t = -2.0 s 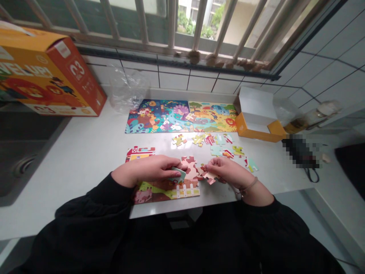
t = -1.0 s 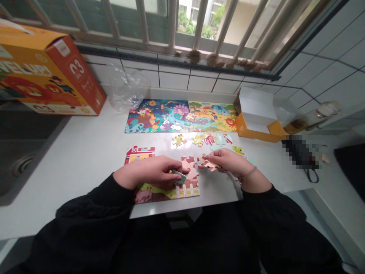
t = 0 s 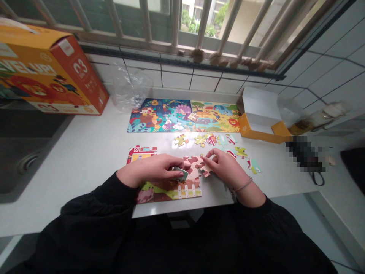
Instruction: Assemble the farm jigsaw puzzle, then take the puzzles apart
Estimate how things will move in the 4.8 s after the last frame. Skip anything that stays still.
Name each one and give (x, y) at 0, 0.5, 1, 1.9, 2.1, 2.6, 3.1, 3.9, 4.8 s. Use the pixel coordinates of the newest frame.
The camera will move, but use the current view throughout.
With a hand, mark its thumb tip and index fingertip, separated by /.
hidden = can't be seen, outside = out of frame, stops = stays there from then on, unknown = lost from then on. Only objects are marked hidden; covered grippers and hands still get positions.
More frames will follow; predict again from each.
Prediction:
mint puzzle piece with small red figure: (181, 174) (181, 174) (181, 173) (176, 157) (173, 152) (155, 137) stops
left hand: (186, 177)/(185, 174) (185, 177)/(183, 175) (186, 177)/(181, 176) (177, 154)/(174, 158) (175, 151)/(173, 150) (152, 130)/(153, 129) (152, 132)/(153, 125) (152, 133)/(155, 127) (153, 134)/(156, 129)
right hand: (203, 159)/(207, 161) (207, 163)/(210, 168) (202, 167)/(209, 169) (206, 165)/(211, 170) (206, 165)/(211, 170) (210, 160)/(213, 166) (213, 138)/(211, 134) (199, 126)/(198, 123) (195, 125)/(197, 123)

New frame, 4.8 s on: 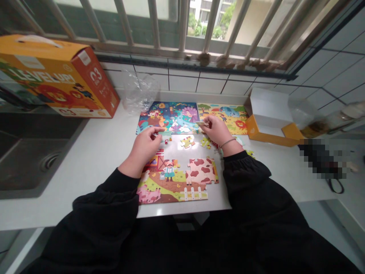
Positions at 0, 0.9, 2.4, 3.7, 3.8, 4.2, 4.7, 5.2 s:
mint puzzle piece with small red figure: (164, 139) (166, 137) (166, 137) (162, 130) (162, 131) (169, 137) (176, 138) (173, 135)
white fence puzzle piece: (201, 124) (215, 191) stops
green grass puzzle piece: (250, 155) (250, 155) (250, 155) (250, 153) (251, 153) (251, 152) (173, 177) (167, 184)
left hand: (160, 136)/(164, 131) (161, 137)/(164, 131) (162, 136)/(164, 131) (157, 131)/(157, 127) (158, 132)/(158, 127) (166, 137)/(165, 130) (172, 140)/(171, 133) (169, 139)/(167, 131)
right hand: (202, 127)/(203, 125) (216, 186)/(214, 182) (210, 205)/(204, 188) (249, 158)/(251, 148) (248, 158)/(252, 147) (248, 151)/(250, 148) (176, 175)/(177, 171) (184, 145)/(192, 140)

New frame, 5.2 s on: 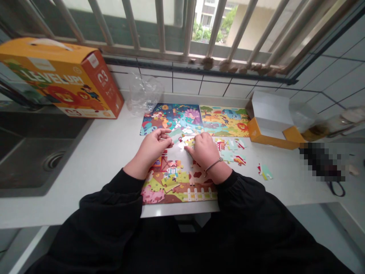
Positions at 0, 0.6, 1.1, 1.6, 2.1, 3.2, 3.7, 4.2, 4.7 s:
mint puzzle piece with small red figure: (177, 136) (178, 135) (177, 141) (174, 141) (180, 142) (204, 142) stops
yellow-green puzzle piece with dark red spots: (189, 142) (186, 145) (185, 149) (184, 147) (190, 150) (209, 149) (208, 149) (208, 150) (204, 149)
pale blue puzzle piece with red stripe: (240, 144) (240, 144) (240, 144) (241, 144) (261, 147) stops
left hand: (173, 140)/(171, 132) (177, 140)/(174, 143) (186, 148)/(181, 147) (184, 146)/(178, 146) (191, 149)/(185, 150) (193, 194)/(201, 181) (198, 186)/(197, 181) (191, 160)/(188, 163) (194, 160)/(197, 155)
right hand: (187, 145)/(195, 142) (185, 146)/(186, 139) (183, 147)/(185, 149) (207, 149)/(201, 149) (208, 145)/(206, 142) (205, 147)/(208, 149) (208, 148)/(211, 147) (209, 150)/(209, 148) (206, 150)/(206, 147)

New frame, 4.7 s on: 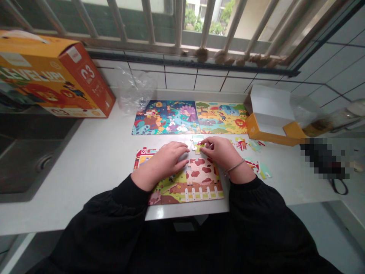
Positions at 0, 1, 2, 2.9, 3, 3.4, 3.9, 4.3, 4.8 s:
left hand: (188, 161)/(191, 155) (184, 158)/(186, 155) (140, 142)/(145, 140) stops
right hand: (202, 149)/(201, 146) (239, 140)/(242, 141) (234, 145)/(238, 146) (237, 149)/(240, 149) (240, 148)/(242, 148) (267, 156)/(265, 150) (259, 159)/(253, 149) (260, 147)/(265, 146) (259, 150)/(264, 148)

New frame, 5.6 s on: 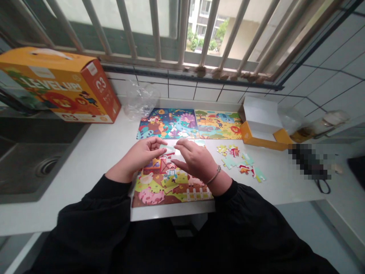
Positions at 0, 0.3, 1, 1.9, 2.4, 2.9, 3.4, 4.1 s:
red and white barn puzzle piece: (234, 151) (234, 151) (234, 151) (234, 151) (234, 149) (237, 149) (236, 150) (182, 148)
pale blue puzzle piece with red stripe: (169, 151) (147, 146) (151, 147) stops
left hand: (169, 150)/(166, 146) (149, 146)/(143, 142) (150, 147)/(148, 145) (154, 148)/(150, 146) stops
right hand: (172, 160)/(173, 151) (199, 146)/(198, 142) (198, 147)/(197, 144) (196, 149)/(194, 152) (231, 148)/(230, 145) (232, 154)/(236, 148) (232, 145)/(235, 145) (184, 146)/(187, 142)

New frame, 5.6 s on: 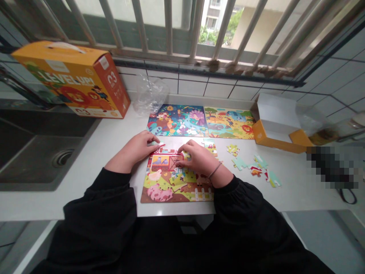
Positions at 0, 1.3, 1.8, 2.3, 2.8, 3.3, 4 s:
red barn roof puzzle piece: (256, 171) (258, 168) (259, 170) (182, 145) (168, 143) (168, 143) (172, 143)
left hand: (161, 146)/(159, 144) (160, 145)/(158, 143) (161, 145)/(158, 143) (161, 146)/(159, 144) (160, 146)/(160, 144) (161, 145)/(160, 144) (167, 148)/(168, 147)
right hand: (177, 163)/(178, 154) (253, 166)/(254, 163) (254, 171)/(261, 167) (184, 143)/(186, 142) (168, 143)/(172, 140) (166, 146)/(172, 142) (240, 158)/(243, 154)

